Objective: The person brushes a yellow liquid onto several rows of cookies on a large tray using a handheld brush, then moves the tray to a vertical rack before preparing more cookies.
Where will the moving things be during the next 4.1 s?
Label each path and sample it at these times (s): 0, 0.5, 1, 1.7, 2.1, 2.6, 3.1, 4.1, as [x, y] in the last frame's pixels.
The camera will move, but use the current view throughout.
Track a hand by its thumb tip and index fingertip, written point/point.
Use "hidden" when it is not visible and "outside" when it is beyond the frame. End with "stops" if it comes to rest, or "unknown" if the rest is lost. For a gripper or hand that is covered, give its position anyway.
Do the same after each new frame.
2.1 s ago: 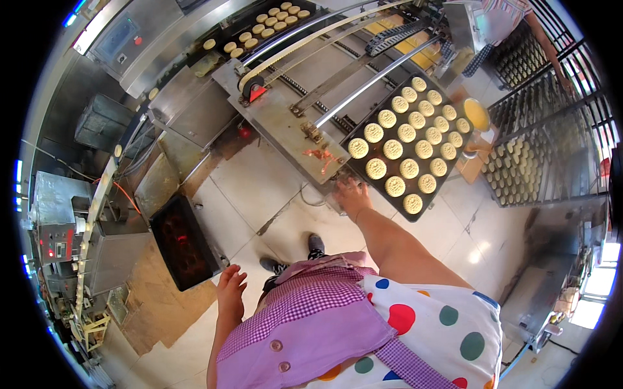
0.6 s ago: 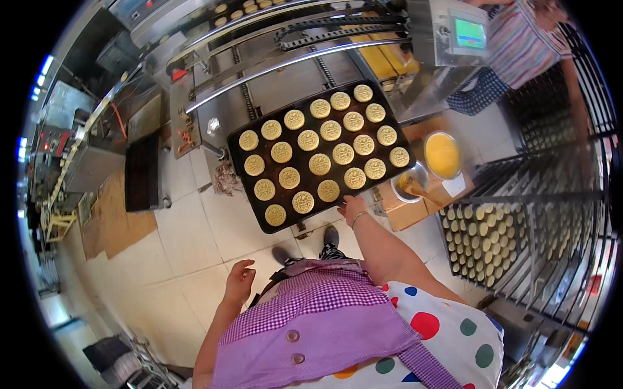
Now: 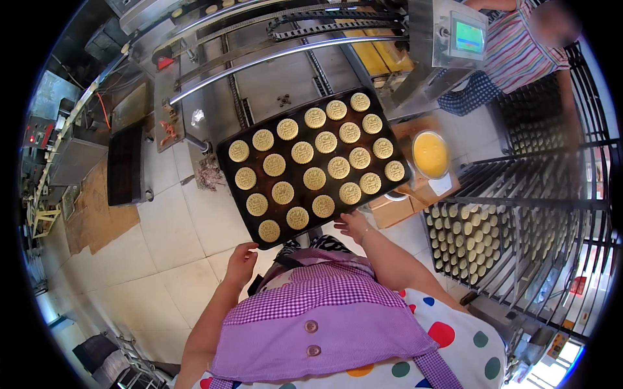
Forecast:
wooden-handled pastry brush: [413, 193] [406, 197] [412, 187] [439, 166] [448, 167] [433, 175] [329, 131] [368, 115]
left hand: [256, 254]/[256, 247] [323, 240]/[321, 236] [313, 224]/[314, 223] [306, 231]/[305, 231] [309, 231]/[304, 230] [317, 234]/[314, 235] [292, 252]/[292, 251] [262, 274]/[262, 273]
right hand: [342, 214]/[341, 214] [424, 206]/[431, 204] [422, 189]/[423, 184] [436, 165]/[436, 168] [445, 164]/[445, 167] [429, 176]/[432, 169] [321, 133]/[322, 122] [349, 118]/[355, 117]

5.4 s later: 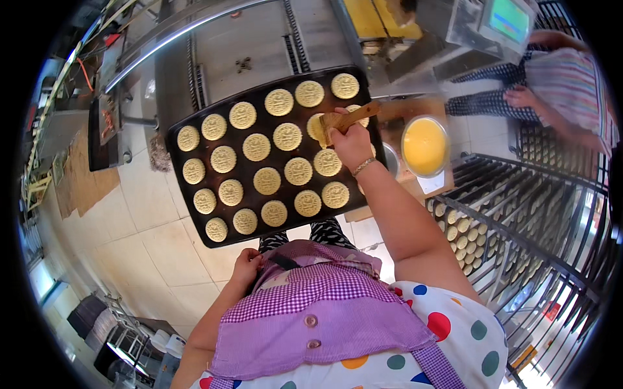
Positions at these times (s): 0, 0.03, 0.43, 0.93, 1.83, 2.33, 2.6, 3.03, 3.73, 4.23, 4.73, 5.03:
wooden-handled pastry brush: [343, 120] [348, 121] [451, 162] [439, 163] [301, 174] [238, 189] [352, 160] [269, 221] [411, 181] [203, 222] [169, 121] [220, 214]
left hand: [259, 258]/[258, 255] [261, 257]/[260, 254] [283, 256]/[280, 252] [285, 256]/[282, 252] [236, 268]/[234, 263] [223, 271]/[221, 268] [221, 276]/[218, 271] [222, 269]/[218, 263] [226, 273]/[222, 266] [222, 278]/[220, 274] [219, 270]/[218, 265] [212, 239]/[209, 228]
right hand: [340, 127]/[347, 111] [349, 127]/[356, 111] [443, 162]/[447, 161] [433, 162]/[438, 158] [297, 180]/[305, 160] [232, 198]/[239, 177] [328, 160]/[338, 156] [266, 226]/[269, 209] [394, 184]/[401, 182] [207, 233]/[207, 223] [178, 133]/[178, 124] [219, 215]/[228, 208]

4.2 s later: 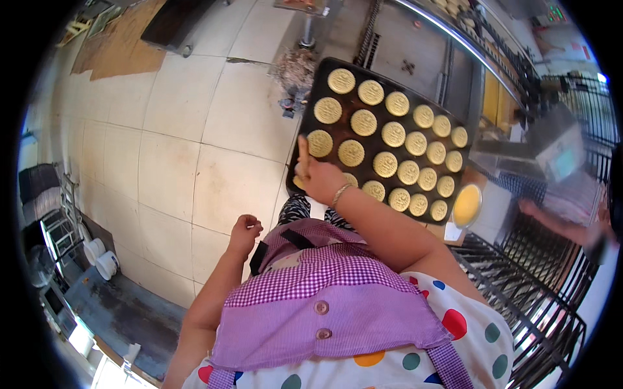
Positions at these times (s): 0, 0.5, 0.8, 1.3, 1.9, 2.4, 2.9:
wooden-handled pastry brush: [303, 160] [343, 53] [326, 164] [383, 180] [442, 198] [464, 189] [359, 198]
left hand: [259, 227]/[255, 222] [262, 217]/[260, 211] [283, 182]/[281, 169] [276, 180]/[276, 166] [268, 178]/[266, 164] [265, 175]/[265, 163] [276, 172]/[277, 159]
right hand: [304, 174]/[304, 164] [344, 69]/[345, 63] [329, 164]/[334, 163] [388, 178]/[384, 169] [442, 199]/[439, 190] [459, 189]/[461, 180] [355, 201]/[357, 190]

